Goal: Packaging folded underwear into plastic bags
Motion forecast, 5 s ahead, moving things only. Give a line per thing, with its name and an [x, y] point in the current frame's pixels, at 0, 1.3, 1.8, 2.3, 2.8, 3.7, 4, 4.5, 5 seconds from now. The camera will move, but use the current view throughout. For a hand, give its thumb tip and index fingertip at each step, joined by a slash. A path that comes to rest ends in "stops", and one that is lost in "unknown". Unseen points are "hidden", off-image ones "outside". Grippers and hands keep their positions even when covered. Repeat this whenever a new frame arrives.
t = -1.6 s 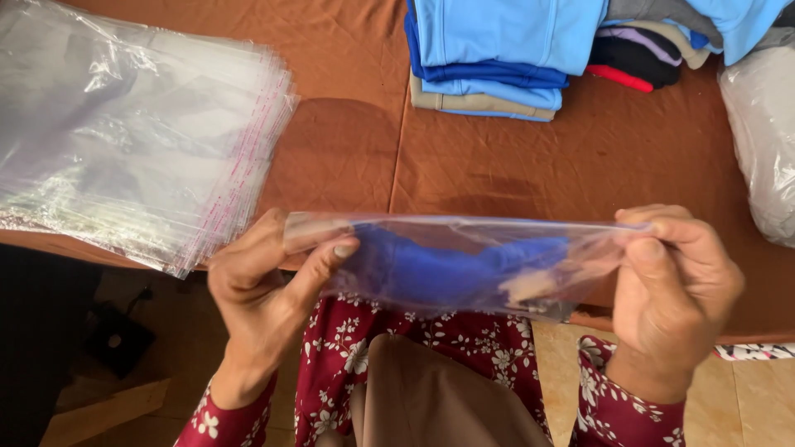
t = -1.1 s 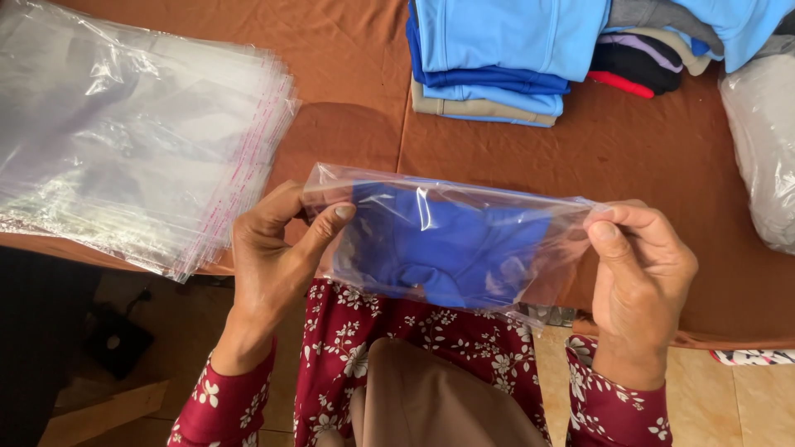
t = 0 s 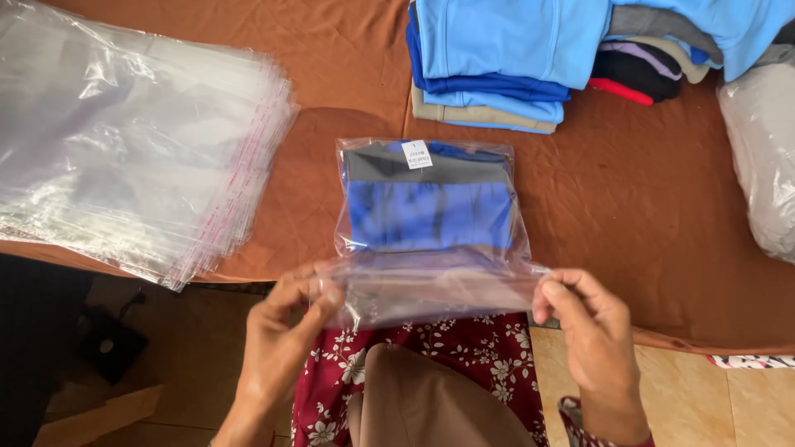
blue boxer briefs in clear plastic bag: [430, 226] [435, 248] [432, 244] [428, 244] [431, 250] [423, 244] stops
left hand: [336, 297]/[343, 299] [336, 295]/[344, 301] [328, 147]/[334, 167] [331, 134]/[323, 155] [344, 155]/[343, 175] [346, 230]/[330, 202] [341, 254]/[323, 215] [330, 258]/[316, 216] [336, 266]/[318, 217]
right hand: [551, 296]/[540, 287] [545, 313]/[533, 323] [524, 334]/[513, 320] [521, 352]/[519, 358] [502, 389]/[491, 377] [559, 251]/[548, 246] [519, 156]/[516, 167] [513, 159]/[510, 175] [519, 167]/[514, 179]

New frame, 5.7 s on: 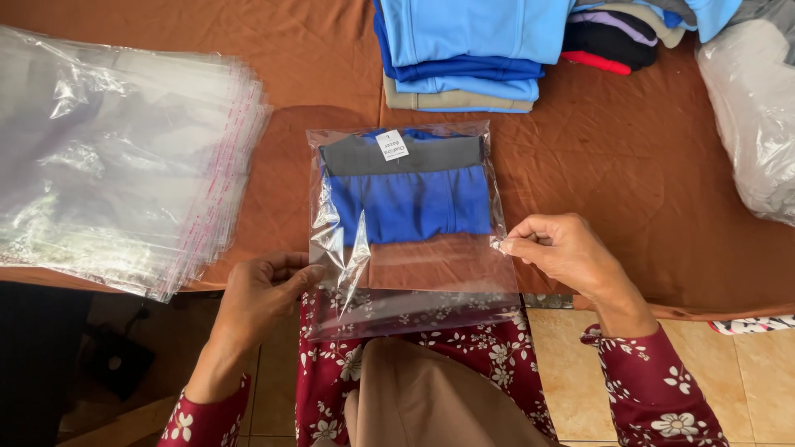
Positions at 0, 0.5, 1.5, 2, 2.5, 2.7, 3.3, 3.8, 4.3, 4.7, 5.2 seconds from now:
blue boxer briefs in clear plastic bag: [409, 223] [414, 222] [437, 228] [471, 101] [434, 209] [432, 212] [432, 204] [437, 208] [436, 220] [430, 217] [423, 216]
left hand: [321, 273]/[317, 266] [323, 276]/[324, 271] [297, 199]/[303, 197] [321, 135]/[314, 111] [337, 268]/[337, 260] [336, 257]/[334, 255] [409, 259]/[363, 185] [425, 256]/[398, 189] [418, 280]/[394, 210] [419, 274]/[394, 208] [417, 267]/[391, 202]
right hand: [511, 248]/[507, 246] [518, 254]/[516, 250] [625, 189]/[619, 182] [620, 149]/[642, 138] [546, 284]/[536, 279] [527, 276]/[527, 276] [500, 249]/[510, 192] [457, 250]/[467, 194] [457, 262]/[463, 209] [453, 260]/[462, 205] [451, 262]/[457, 211]

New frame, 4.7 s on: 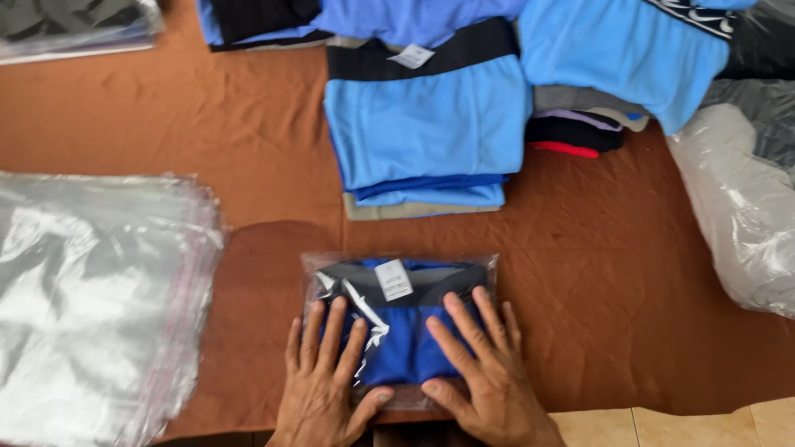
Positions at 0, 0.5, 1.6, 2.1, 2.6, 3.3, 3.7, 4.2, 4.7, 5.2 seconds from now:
left hand: [392, 392]/[361, 320] [388, 394]/[357, 324] [410, 350]/[374, 276] [408, 345]/[374, 273] [437, 382]/[397, 283] [431, 382]/[391, 289] [430, 380]/[392, 290] [427, 372]/[390, 286] [403, 355]/[359, 279] [404, 343]/[364, 276]
right hand: [426, 386]/[432, 321] [424, 383]/[428, 324] [422, 344]/[431, 280] [421, 338]/[431, 277] [400, 342]/[404, 283] [397, 345]/[402, 291] [396, 346]/[402, 293] [397, 340]/[403, 287] [431, 326]/[438, 267] [412, 332]/[418, 275]

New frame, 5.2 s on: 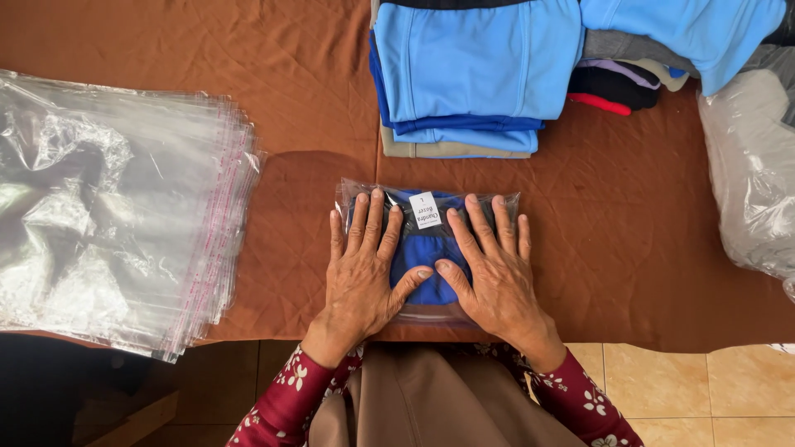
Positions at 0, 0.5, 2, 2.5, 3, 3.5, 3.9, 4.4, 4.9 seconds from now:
left hand: [432, 274]/[394, 210] [431, 271]/[393, 207] [495, 335]/[493, 239] [419, 268]/[384, 205] [411, 277]/[376, 207] [397, 279]/[366, 217] [354, 191]/[339, 187] [344, 182]/[338, 183] [345, 306]/[329, 314]
right hand: [440, 265]/[449, 212] [436, 265]/[447, 212] [421, 272]/[422, 213] [444, 275]/[458, 219] [466, 272]/[479, 213] [476, 273]/[491, 217] [511, 195]/[522, 194] [515, 190]/[520, 190] [516, 312]/[528, 312]

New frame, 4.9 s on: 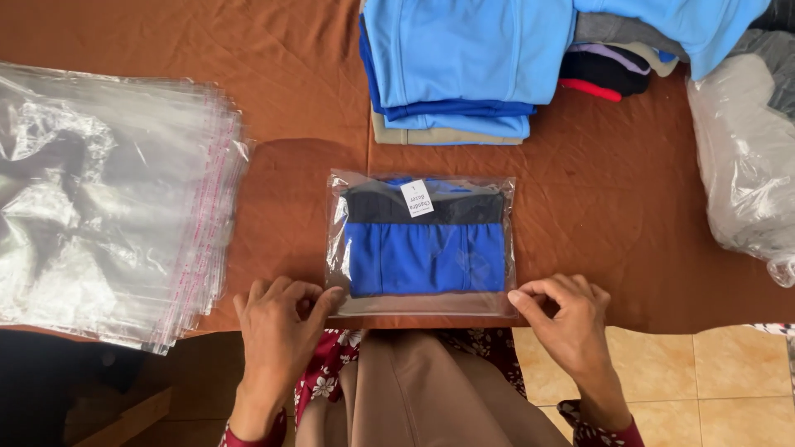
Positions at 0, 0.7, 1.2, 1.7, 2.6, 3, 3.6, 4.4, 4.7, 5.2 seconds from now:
blue boxer briefs in clear plastic bag: [422, 246] [421, 250] [414, 247] [410, 244] [402, 255] [383, 256] outside outside outside outside
left hand: [341, 293]/[324, 302] [326, 294]/[318, 300] [322, 221]/[312, 223] [327, 184]/[325, 190] [317, 264]/[319, 264] [310, 277]/[314, 235] [6, 38]/outside outside outside outside
right hand: [511, 298]/[523, 298] [509, 297]/[510, 303] [508, 208]/[511, 206] [501, 195]/[504, 192] [492, 272]/[494, 262] [482, 273]/[466, 245] [218, 15]/outside outside outside outside

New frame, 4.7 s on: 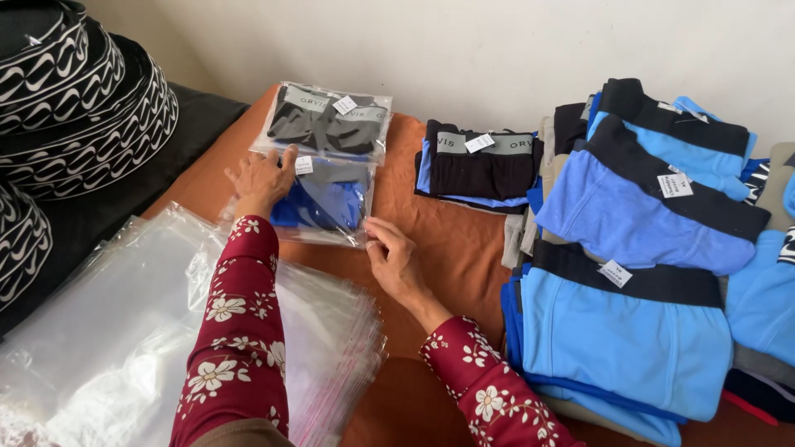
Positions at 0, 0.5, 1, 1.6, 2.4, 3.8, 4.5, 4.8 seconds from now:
blue boxer briefs in clear plastic bag: [313, 196] [307, 199] [300, 199] [296, 202] stops
empty clear plastic bag: hidden hidden hidden hidden hidden [309, 413] outside outside
left hand: [292, 147]/[277, 158] [289, 138]/[275, 155] [327, 170]/[285, 151] [350, 243]/[323, 198] [340, 258]/[305, 217] [314, 431]/[314, 432] outside outside
right hand: [371, 243]/[362, 224] [372, 243]/[362, 227] [369, 244]/[360, 230] [384, 381]/[365, 353] outside outside outside outside

